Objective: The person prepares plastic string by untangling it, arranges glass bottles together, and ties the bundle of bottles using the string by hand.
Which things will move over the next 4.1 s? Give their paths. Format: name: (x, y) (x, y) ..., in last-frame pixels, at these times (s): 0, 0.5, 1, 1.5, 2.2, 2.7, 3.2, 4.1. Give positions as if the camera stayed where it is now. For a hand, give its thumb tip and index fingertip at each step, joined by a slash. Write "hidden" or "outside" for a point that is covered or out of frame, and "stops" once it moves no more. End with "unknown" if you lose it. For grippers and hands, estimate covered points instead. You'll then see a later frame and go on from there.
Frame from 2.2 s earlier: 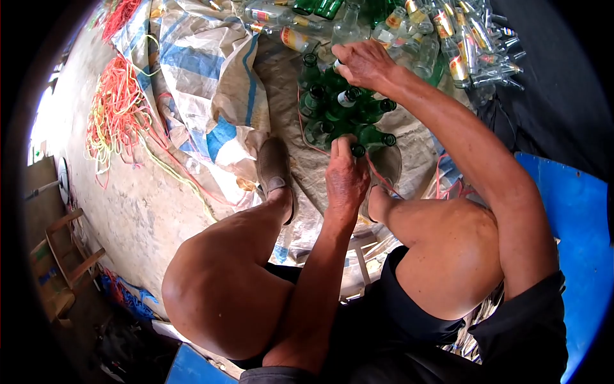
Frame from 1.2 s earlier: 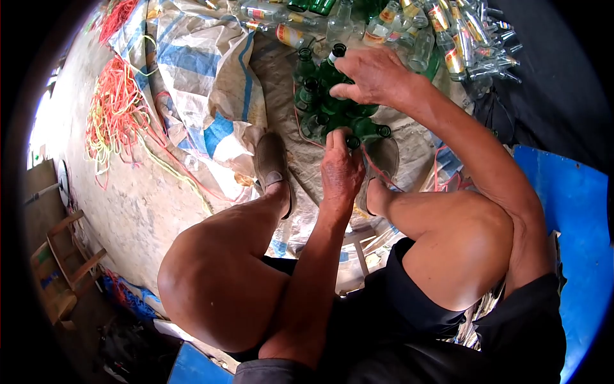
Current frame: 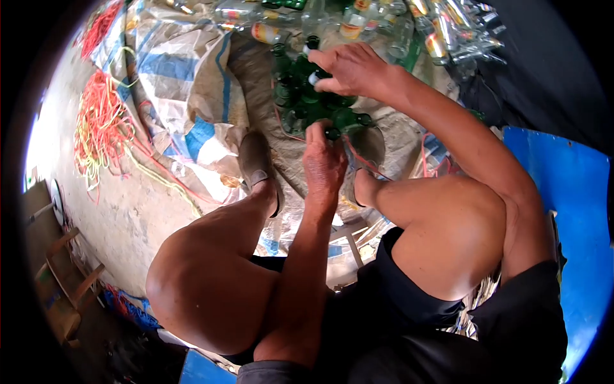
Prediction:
green glass bottle: (474, 115) (474, 115) (460, 118) (538, 168) (358, 210) (320, 142) (324, 138) (319, 125)
left hand: (340, 136)/(330, 124) (341, 135)/(332, 123) (341, 137)/(333, 124) (340, 138)/(328, 126) (336, 139)/(320, 131) stops
right hand: (322, 78)/(325, 59) (464, 88)/(473, 85) (469, 106)/(476, 106) (539, 107)/(539, 108) (385, 71)/(397, 56) (351, 94)/(365, 78) (337, 101)/(353, 84) (314, 103)/(328, 87)

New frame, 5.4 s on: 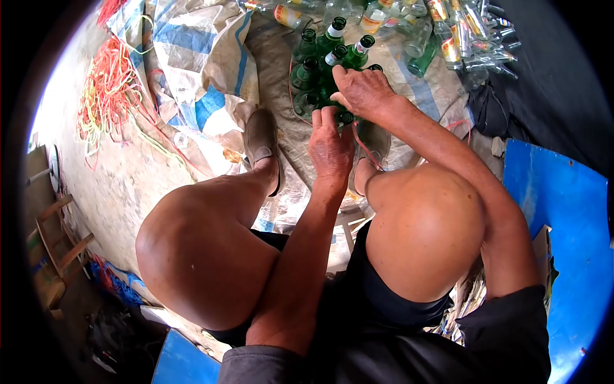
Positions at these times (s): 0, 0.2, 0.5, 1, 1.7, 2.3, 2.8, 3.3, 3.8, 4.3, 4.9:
pink plastic string: (366, 149) (366, 149) (366, 149) (366, 149) (369, 131) (372, 121) (370, 101) (374, 94) (381, 115) (379, 118) (364, 112)
left hand: (350, 124)/(338, 111) (349, 124)/(338, 111) (350, 124)/(340, 111) (352, 124)/(340, 112) (348, 126)/(333, 116) (378, 134)/(361, 108) (379, 114)/(367, 97) (377, 112)/(369, 95) (378, 111)/(370, 97) (380, 112)/(367, 97) (387, 140)/(396, 121)
right hand: (336, 95)/(347, 80) (340, 94)/(347, 80) (343, 92)/(348, 82) (373, 122)/(378, 126) (378, 144)/(378, 152) (387, 121)/(395, 124) (379, 99)/(386, 100) (383, 92)/(392, 94) (389, 114)/(394, 115) (391, 132)/(392, 130) (390, 144)/(389, 139)

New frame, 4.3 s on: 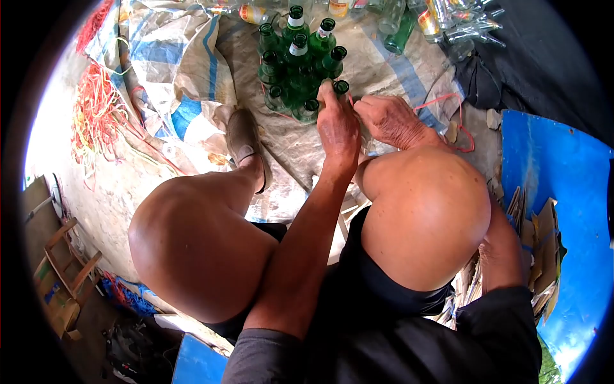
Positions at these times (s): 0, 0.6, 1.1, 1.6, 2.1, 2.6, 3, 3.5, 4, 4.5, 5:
pink plastic string: (351, 101) (333, 98) (367, 118) (396, 115) (420, 106) (376, 63) (259, 57) (240, 54) (259, 55) (262, 62) (264, 71)
left hand: (348, 95)/(333, 81) (357, 123)/(362, 102) (358, 123)/(358, 117) (341, 119)/(340, 120) (336, 121)/(339, 122) (312, 127)/(322, 128) (293, 124)/(301, 123) (271, 112)/(281, 113) (270, 104)/(280, 104) (278, 101)/(280, 100) (315, 120)/(318, 116)
right hand: (364, 113)/(365, 111) (364, 126)/(363, 122) (377, 123)/(387, 123) (452, 120)/(455, 126) (507, 107)/(509, 116) (470, 57)/(473, 64) (333, 3)/(336, 6) (263, 4)/(273, 5) (297, 1)/(303, 3) (341, 27)/(345, 30) (371, 63)/(371, 60)

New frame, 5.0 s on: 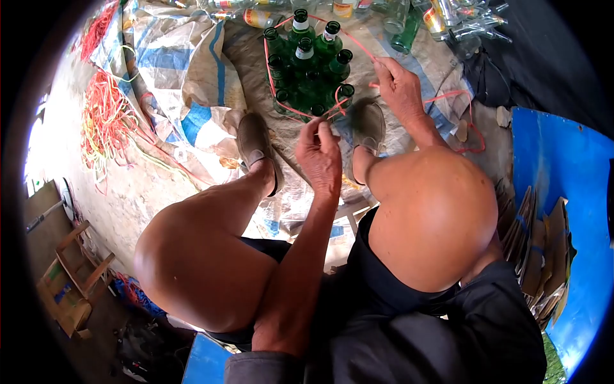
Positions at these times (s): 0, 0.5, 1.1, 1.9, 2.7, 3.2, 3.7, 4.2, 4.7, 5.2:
pink plastic string: (271, 77) (303, 113) (302, 112) (300, 112) (301, 113) (301, 112) (300, 111) (299, 111) (299, 110) (332, 103)
left hand: (323, 124)/(326, 120) (364, 117)/(347, 96) (358, 123)/(345, 108) (348, 100)/(334, 88) (348, 98)/(338, 88) (349, 102)/(336, 88) (355, 110)/(346, 105) (345, 103)/(339, 101) (345, 103)/(336, 92) (348, 102)/(335, 86)
right hand: (377, 66)/(377, 62) (387, 85)/(386, 79) (380, 93)/(380, 90) (373, 100)/(376, 101) (364, 110)/(370, 112) (356, 113)/(358, 110) (339, 106)/(338, 102) (329, 90)/(332, 85) (330, 81)/(336, 75) (341, 79)/(344, 75)

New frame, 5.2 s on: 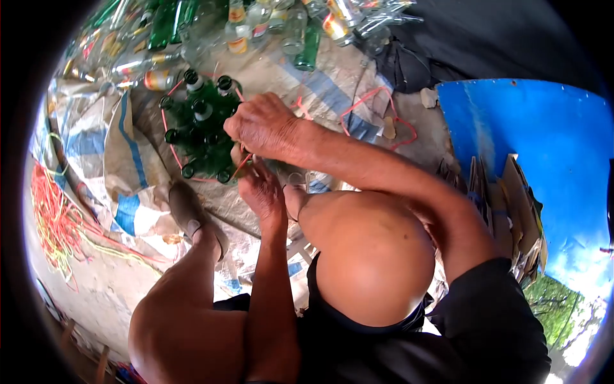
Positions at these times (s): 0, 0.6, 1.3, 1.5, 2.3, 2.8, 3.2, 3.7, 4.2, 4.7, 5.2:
pink plastic string: (240, 165) (245, 162) (253, 155) (255, 153) (256, 160) (246, 165) (240, 173) (224, 182) stops
left hand: (256, 156)/(238, 144) (256, 154)/(237, 144) (264, 164)/(248, 156) (265, 162)/(266, 158) (259, 164)/(267, 163) (246, 174)/(254, 188) (239, 183)/(244, 189) (233, 183)/(238, 185) (234, 182)/(240, 183) (235, 180)/(248, 180) (235, 178)/(247, 173)
right hand: (240, 138)/(242, 132) (271, 143)/(265, 139) (280, 162)/(285, 162) (286, 174)/(287, 177) (360, 192)/(360, 191) (383, 117)/(375, 109) (249, 151)/(242, 155) (237, 161)/(236, 162) (239, 165)/(233, 162) (232, 170)/(225, 167) (225, 168)/(233, 165)

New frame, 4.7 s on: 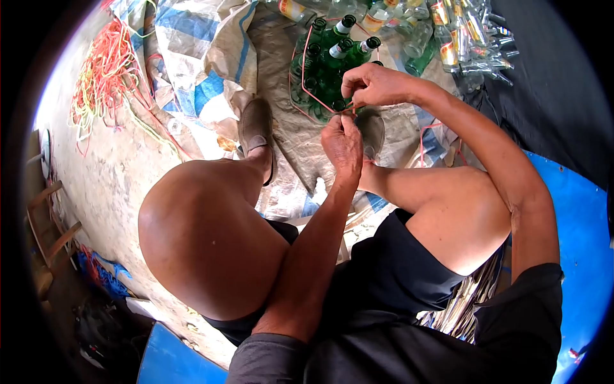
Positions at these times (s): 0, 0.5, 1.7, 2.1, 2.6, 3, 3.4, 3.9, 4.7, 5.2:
pink plastic string: (336, 111) (338, 111) (348, 105) (349, 103) (351, 102) (350, 102) (347, 105) (343, 108) (347, 107) (352, 99)
left hand: (345, 114)/(352, 122) (345, 113)/(354, 117) (356, 109)/(364, 108) (356, 109)/(364, 108) (355, 109)/(364, 109) (356, 108)/(365, 107) (352, 115)/(361, 115) (341, 118)/(347, 121) (344, 116)/(341, 122) (349, 107)/(342, 111)
right hand: (356, 103)/(347, 99) (353, 97)/(358, 100) (360, 73)/(354, 73) (349, 73)/(345, 71) (357, 74)/(341, 65) (348, 80)/(339, 68) (345, 78)/(338, 68) (356, 98)/(335, 67) (355, 101)/(339, 74) (356, 102)/(337, 74)

